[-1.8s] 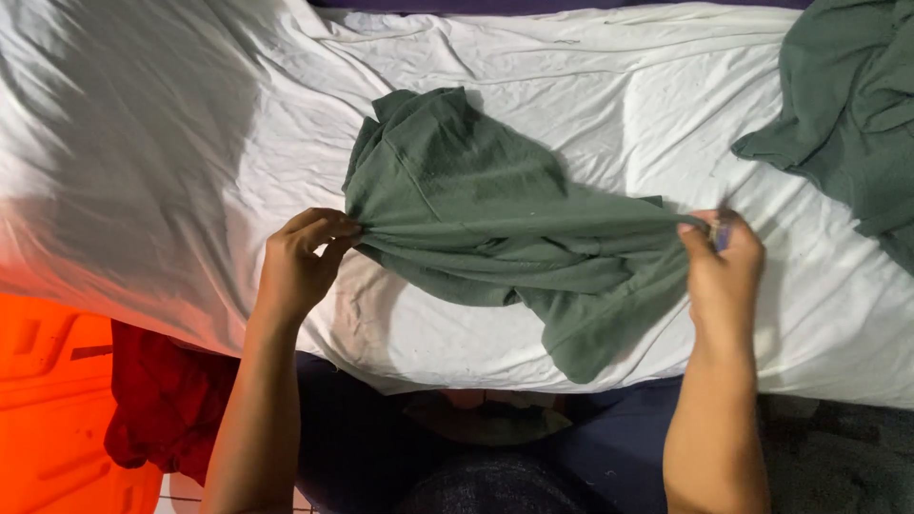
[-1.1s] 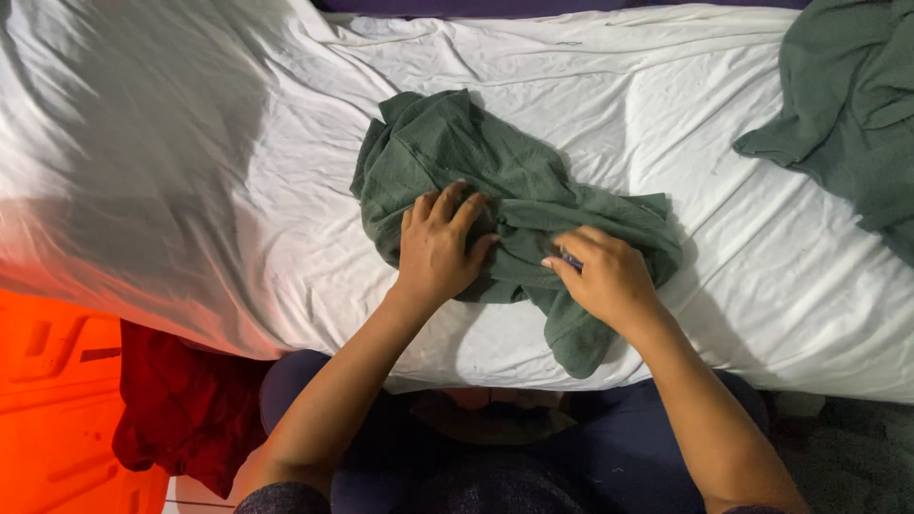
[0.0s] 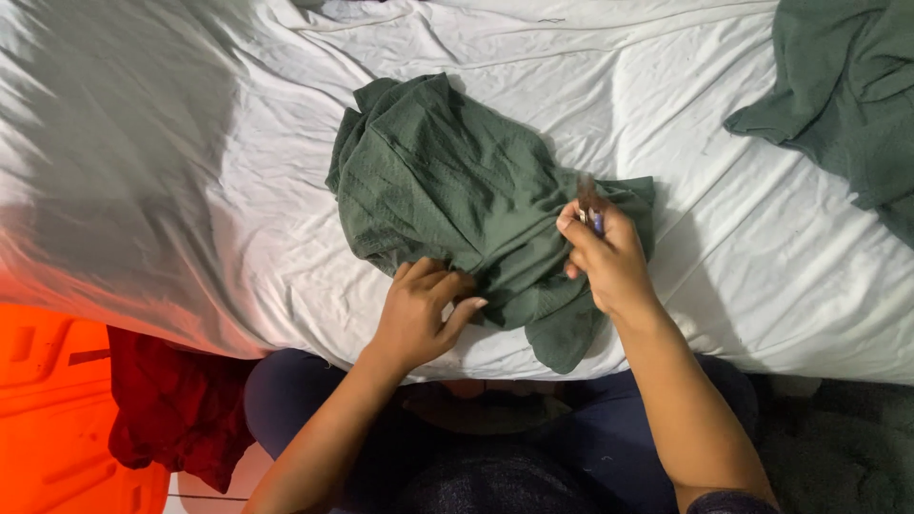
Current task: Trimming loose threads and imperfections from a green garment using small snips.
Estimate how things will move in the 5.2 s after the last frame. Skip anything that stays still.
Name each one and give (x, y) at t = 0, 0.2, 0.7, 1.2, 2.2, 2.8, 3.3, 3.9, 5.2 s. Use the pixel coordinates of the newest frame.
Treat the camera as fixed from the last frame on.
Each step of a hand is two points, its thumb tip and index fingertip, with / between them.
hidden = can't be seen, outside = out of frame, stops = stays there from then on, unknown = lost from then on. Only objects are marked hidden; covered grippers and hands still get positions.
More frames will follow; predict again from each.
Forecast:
green collared shirt: (478, 211) (477, 213) (480, 220) (478, 216) (473, 217) (482, 219) (480, 222) (467, 248) (470, 198)
small purple-handled thread snips: (591, 210) (576, 227) (563, 240) (580, 268) (585, 229) (554, 277) (564, 262) (580, 277) (540, 239)
left hand: (483, 299)/(471, 293) (527, 290)/(501, 259) (493, 309)/(489, 303) (455, 229)/(463, 235) (512, 311)/(501, 272) (451, 208)/(467, 216) (441, 261)/(443, 248) (318, 326)/(339, 304) (437, 298)/(409, 248)
right hand: (561, 218)/(563, 217) (544, 241)/(543, 244) (534, 247)/(536, 251) (526, 266)/(566, 273) (562, 245)/(554, 233) (514, 274)/(532, 261) (526, 276)/(548, 238) (548, 312)/(567, 250) (527, 246)/(526, 232)

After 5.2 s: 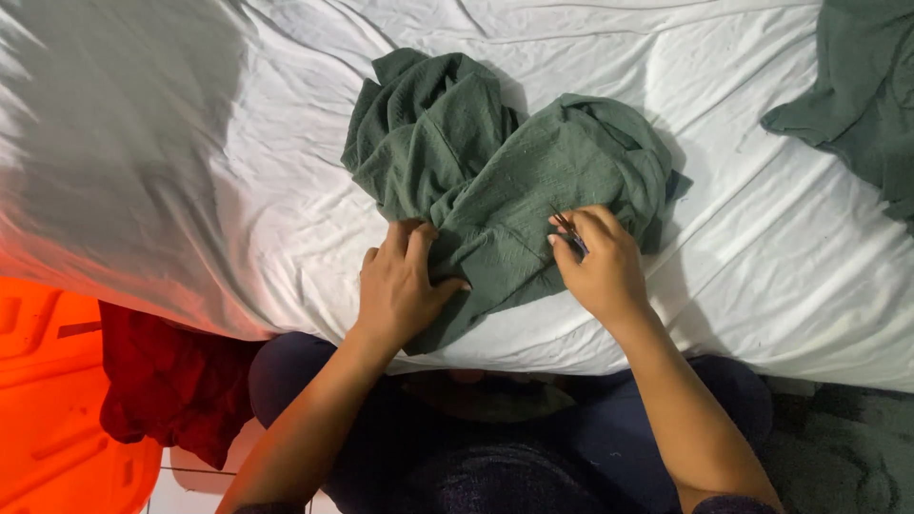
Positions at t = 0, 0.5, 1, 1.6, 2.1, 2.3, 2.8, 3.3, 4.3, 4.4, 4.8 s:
small purple-handled thread snips: (570, 233) (513, 235) (570, 338) (554, 290) (570, 269) (565, 259) (619, 209) (660, 189) (645, 245) (616, 326) (593, 233)
left hand: (458, 288)/(433, 235) (457, 297)/(440, 246) (462, 295)/(438, 235) (461, 289)/(438, 234) (455, 289)/(437, 233) (456, 290)/(438, 233) (461, 276)/(440, 233) (457, 274)/(439, 232) (450, 271)/(436, 233) stops
right hand: (555, 239)/(556, 225) (485, 238)/(491, 233) (554, 348)/(551, 360) (530, 277)/(534, 283) (536, 266)/(548, 257) (536, 246)/(543, 251) (583, 205)/(605, 203) (636, 193)/(629, 200) (613, 246)/(609, 258) (587, 325)/(586, 343) (570, 225)/(581, 237)

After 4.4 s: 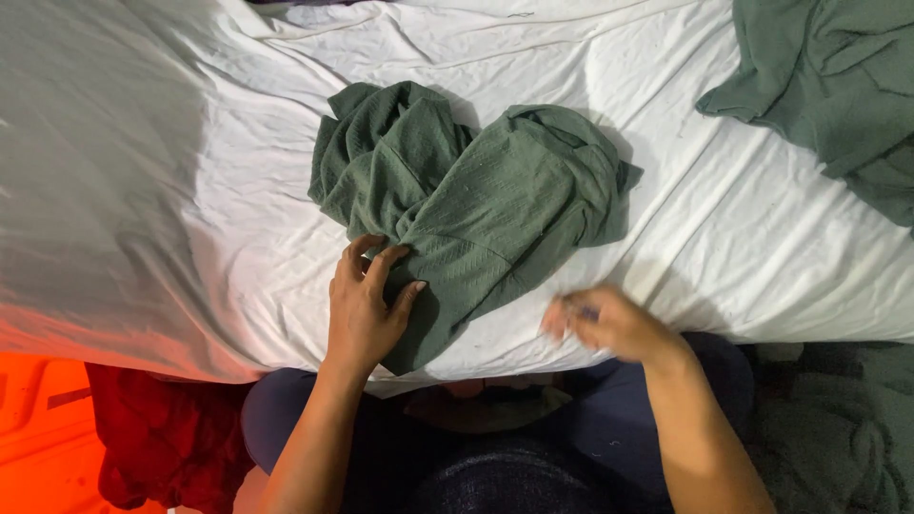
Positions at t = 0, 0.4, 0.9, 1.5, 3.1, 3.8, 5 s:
green collared shirt: (464, 206) (460, 207) (459, 208) (464, 198) (452, 108) (464, 181) (465, 175)
small purple-handled thread snips: (583, 311) (555, 229) (496, 347) (554, 317) hidden (678, 144) hidden
left hand: (421, 281)/(402, 248) (418, 279)/(402, 248) (411, 279)/(380, 248) (472, 332)/(472, 320) outside (343, 214)/(325, 237) (374, 210)/(343, 218)
right hand: (556, 315)/(557, 332) (531, 225)/(545, 235) (499, 342)/(497, 341) (543, 331)/(527, 308) (822, 65)/(834, 54) (644, 161)/(656, 158) (617, 160)/(649, 134)

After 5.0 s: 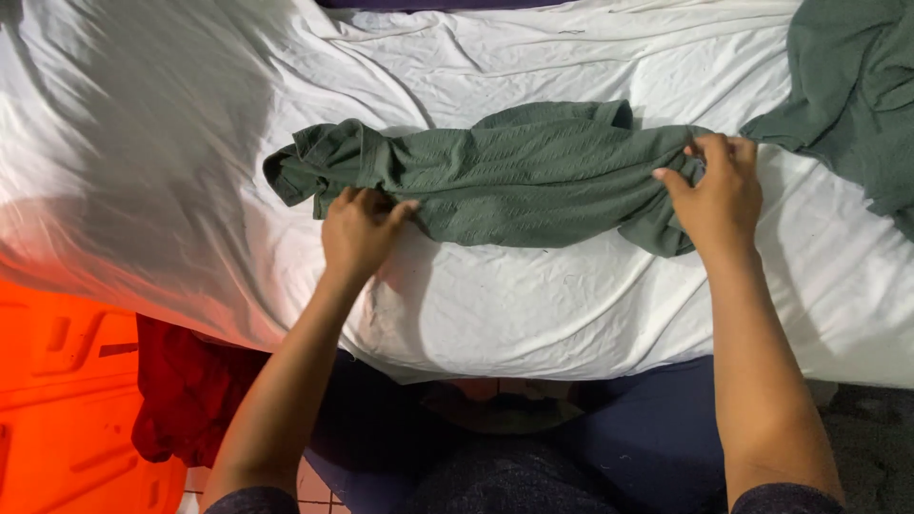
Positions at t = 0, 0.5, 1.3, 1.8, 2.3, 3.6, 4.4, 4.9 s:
green collared shirt: (507, 177) (509, 137) (498, 184) (497, 188) (495, 189) (525, 214) (540, 209) (548, 180)
small purple-handled thread snips: hidden (715, 90) (685, 227) (576, 267) (526, 273) (619, 346) (587, 252) (610, 256)
left hand: (418, 201)/(387, 206) (286, 79)/(317, 92) (361, 261)/(341, 245) (383, 270)/(377, 258) (404, 290)/(401, 268) (404, 248)/(420, 203) (417, 245)/(400, 230) (430, 170)/(441, 171)
right hand: (658, 176)/(693, 153) (702, 72)/(694, 88) (676, 232)/(673, 222) (569, 266)/(559, 255) (506, 264)/(508, 265) (601, 339)/(592, 329) (564, 258)/(615, 221) (606, 186)/(628, 186)

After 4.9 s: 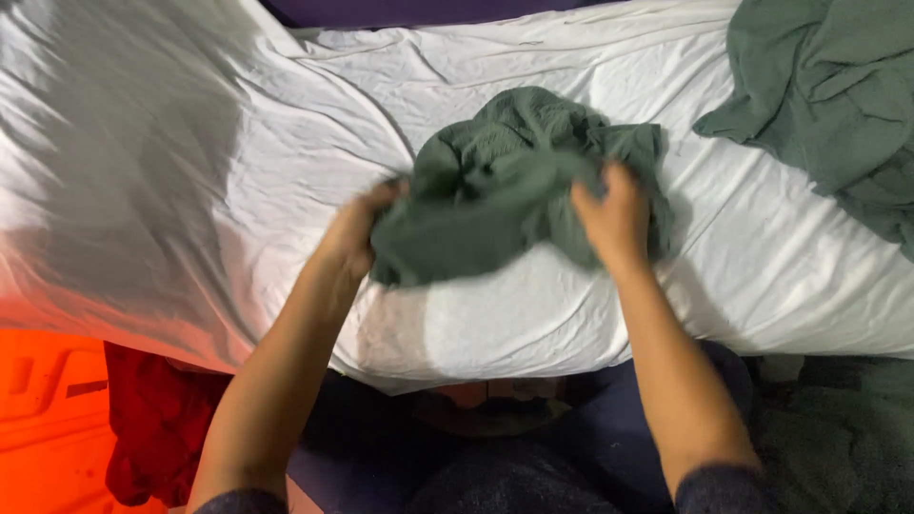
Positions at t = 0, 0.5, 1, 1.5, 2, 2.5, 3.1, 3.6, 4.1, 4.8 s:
green collared shirt: (521, 186) (506, 79) (483, 208) (492, 215) (495, 210) (489, 213) (492, 210) (493, 202) (486, 205) (483, 199)
small purple-handled thread snips: (586, 254) (609, 257) (633, 259) (519, 282) (424, 247) (534, 358) (469, 277) (485, 219) (553, 300) (539, 172)
left hand: (407, 182)/(418, 183) (293, 121)/(287, 69) (398, 299)/(387, 280) (393, 277)/(393, 257) (405, 280)/(411, 260) (351, 247)/(363, 202) (375, 266)/(378, 226) (371, 275)/(385, 234) (373, 290)/(393, 259) (381, 261)/(388, 246)

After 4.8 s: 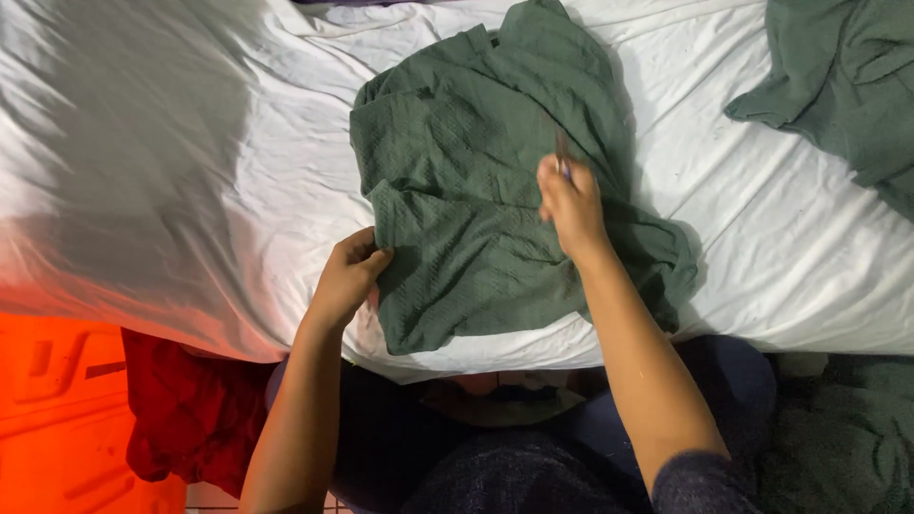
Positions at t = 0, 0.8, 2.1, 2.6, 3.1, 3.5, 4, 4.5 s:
green collared shirt: (503, 186) (512, 185) (513, 188) (519, 188) (519, 188) (514, 211) (529, 223) (515, 241)
small purple-handled thread snips: (563, 157) (554, 153) (533, 151) (565, 155) (539, 275) (645, 210) (739, 201) (567, 262)
left hand: (397, 249)/(404, 233) (490, 145)/(483, 132) (492, 145)/(485, 136) (446, 138)/(442, 142) (413, 180)/(376, 150) (412, 204)/(391, 186) (363, 203)/(362, 198) (460, 286)/(459, 265)
right hand: (543, 174)/(548, 193) (540, 158)/(550, 149) (524, 161)/(534, 150) (549, 152)/(544, 154) (539, 281)/(526, 264) (604, 210)/(618, 201) (687, 200)/(708, 186) (558, 268)/(558, 249)

